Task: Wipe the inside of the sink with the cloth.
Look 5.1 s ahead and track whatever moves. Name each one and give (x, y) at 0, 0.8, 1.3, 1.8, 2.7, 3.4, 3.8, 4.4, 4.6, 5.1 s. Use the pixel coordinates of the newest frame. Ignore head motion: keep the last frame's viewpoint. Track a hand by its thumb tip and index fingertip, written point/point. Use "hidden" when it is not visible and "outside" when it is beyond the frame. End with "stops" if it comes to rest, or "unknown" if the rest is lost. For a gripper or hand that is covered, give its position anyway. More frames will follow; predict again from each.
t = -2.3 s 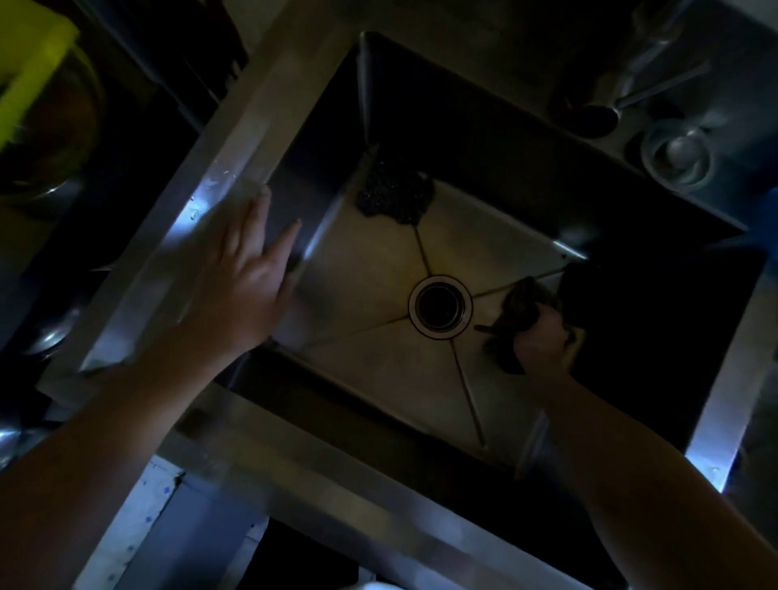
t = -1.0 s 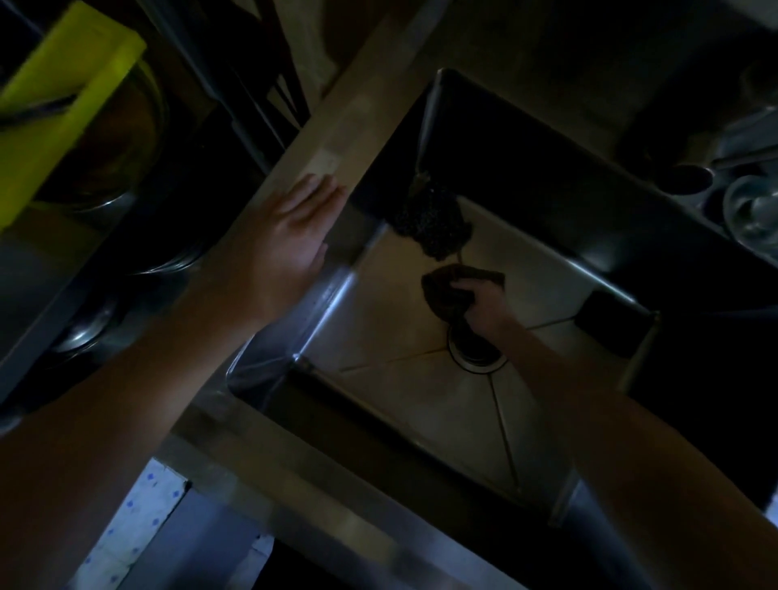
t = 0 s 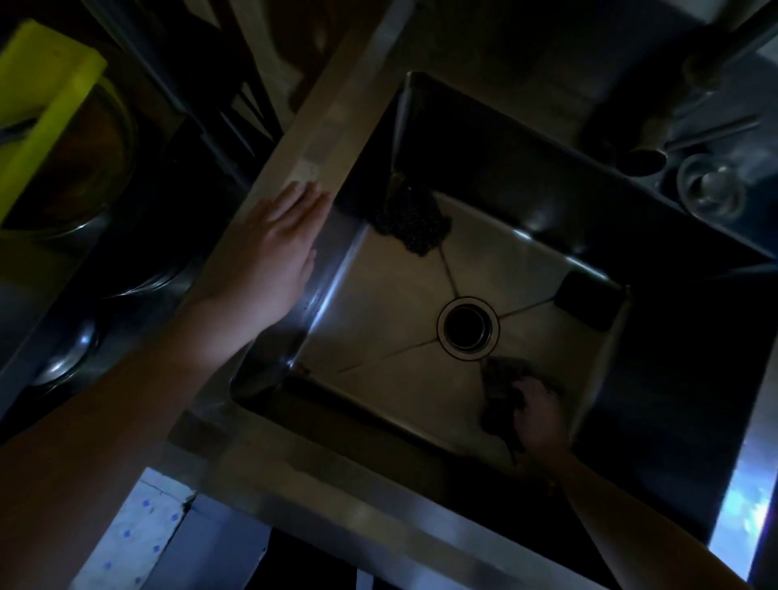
dark gray cloth: (503, 395) (411, 382) (468, 364) (522, 348) (407, 378) (427, 290) (510, 322) (513, 334) (502, 280) (471, 291)
left hand: (308, 252)/(322, 195) (308, 251)/(320, 196) (308, 252)/(320, 197) (308, 250)/(321, 195) (308, 251)/(322, 195) (309, 248)/(324, 192) (306, 250)/(321, 195) (308, 252)/(322, 196) (317, 248)/(324, 196) (336, 269)/(344, 216)
right hand: (522, 411)/(514, 389) (390, 390)/(418, 394) unknown

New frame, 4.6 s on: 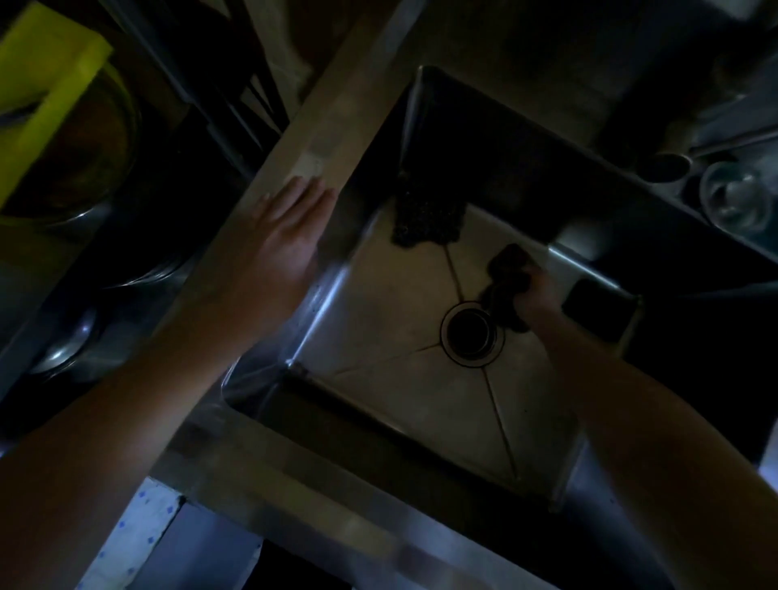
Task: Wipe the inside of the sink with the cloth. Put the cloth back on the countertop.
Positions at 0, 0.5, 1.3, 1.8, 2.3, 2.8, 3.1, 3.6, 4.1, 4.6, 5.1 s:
dark gray cloth: (509, 286) (478, 296) (503, 415) (392, 395) (479, 413) (536, 313) (500, 276) (517, 290) (427, 339) (471, 461) (512, 445)
left hand: (319, 246)/(327, 192) (337, 269)/(348, 215) (398, 299)/(416, 253) (327, 310)/(345, 260) (382, 301)/(405, 254) (403, 295)/(422, 254) (363, 273)/(370, 231) (359, 288)/(374, 246) (351, 357)/(372, 313) (381, 390)/(398, 351) (376, 443)/(379, 386)
right hand: (517, 289)/(516, 274) (477, 319)/(466, 305) (511, 424)/(506, 407) (403, 409)/(398, 397) (486, 409)/(483, 401) (536, 318)/(525, 306) (499, 284)/(490, 268) (514, 294)/(514, 279) (430, 364)/(413, 349) (480, 445)/(462, 438) (511, 424)/(491, 414)

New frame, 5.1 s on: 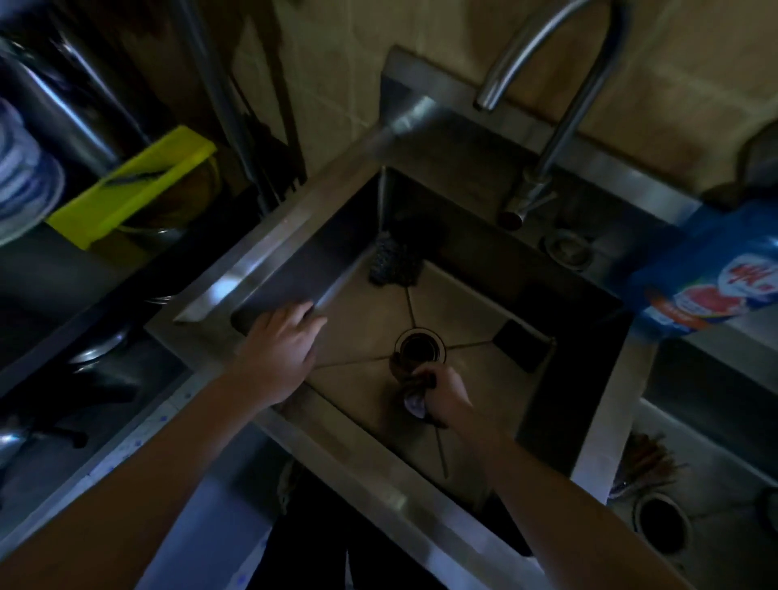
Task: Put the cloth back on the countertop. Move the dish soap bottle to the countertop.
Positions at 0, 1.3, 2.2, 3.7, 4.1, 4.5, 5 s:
dark gray cloth: (417, 389) (270, 213) outside outside stops
left hand: (316, 339)/(325, 311) outside outside (221, 213)/(238, 176) (320, 256)/(338, 226) (436, 280)/(457, 253) (627, 270)/(648, 234)
right hand: (427, 392)/(413, 383) (272, 208)/(249, 202) outside (366, 244)/(358, 210) (467, 338)/(465, 295) (580, 375)/(583, 343) (691, 385)/(723, 351)

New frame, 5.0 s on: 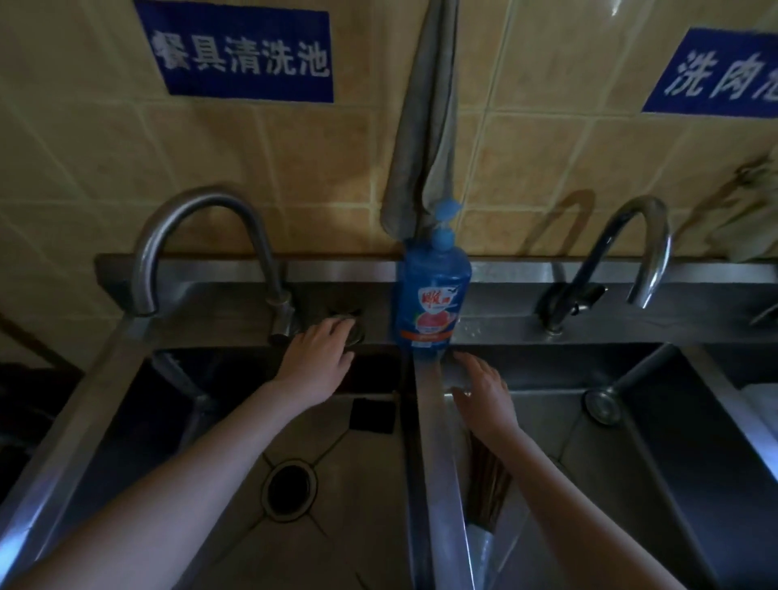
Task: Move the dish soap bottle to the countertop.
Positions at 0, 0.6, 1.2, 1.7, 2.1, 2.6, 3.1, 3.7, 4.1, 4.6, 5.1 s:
blue dish soap bottle: (433, 292) (434, 290) (438, 290) (428, 284) (355, 277) (63, 350) hidden hidden hidden hidden hidden
left hand: (353, 346)/(353, 312) (451, 270)/(423, 225) (455, 255)/(447, 231) (448, 247)/(437, 212) (363, 207)/(349, 186) outside unknown
right hand: (453, 389)/(455, 352) (426, 329)/(452, 284) (423, 328)/(448, 290) (413, 326)/(440, 278) (360, 359)/(383, 292) (131, 456)/(168, 353) outside unknown

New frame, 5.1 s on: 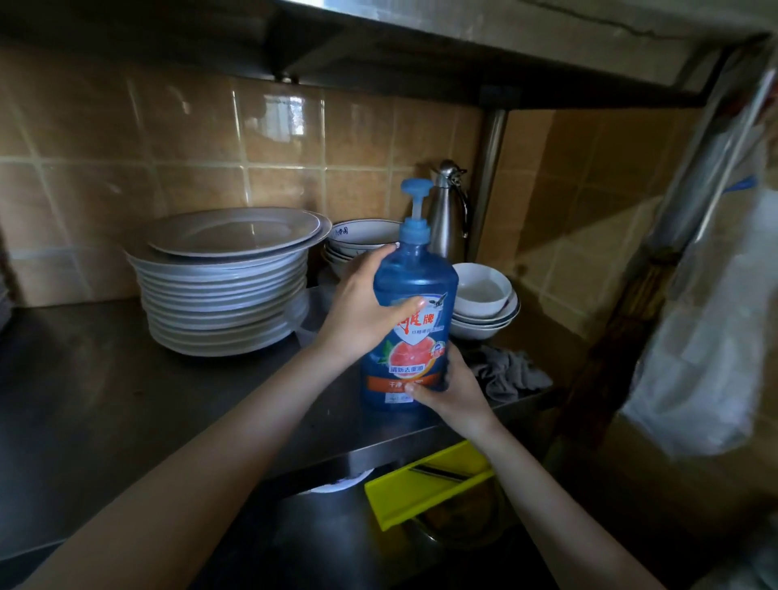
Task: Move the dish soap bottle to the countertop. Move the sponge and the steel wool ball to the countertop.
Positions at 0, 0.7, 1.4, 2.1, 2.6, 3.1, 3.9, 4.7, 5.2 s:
left hand: (423, 300)/(400, 244) (441, 477)/(435, 424) outside outside outside outside outside outside outside
right hand: (404, 390)/(425, 342) (523, 559)/(535, 489) outside outside outside outside outside outside outside

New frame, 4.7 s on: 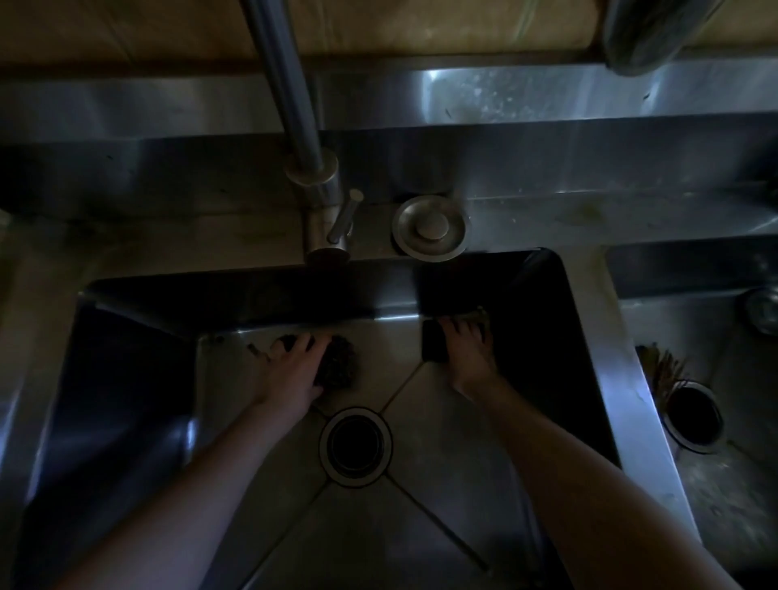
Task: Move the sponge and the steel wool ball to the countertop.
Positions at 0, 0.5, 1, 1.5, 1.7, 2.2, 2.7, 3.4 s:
steel wool ball: (322, 361) (303, 368) (260, 394) outside outside hidden hidden hidden
dark rectangular sponge: (447, 339) (447, 362) (413, 382) (217, 455) outside hidden hidden hidden
left hand: (319, 386)/(324, 336) (296, 396)/(300, 343) (247, 440)/(241, 374) outside outside unknown
right hand: (460, 368)/(443, 312) (441, 390)/(450, 337) (398, 415)/(420, 355) (189, 532)/(208, 412) outside unknown

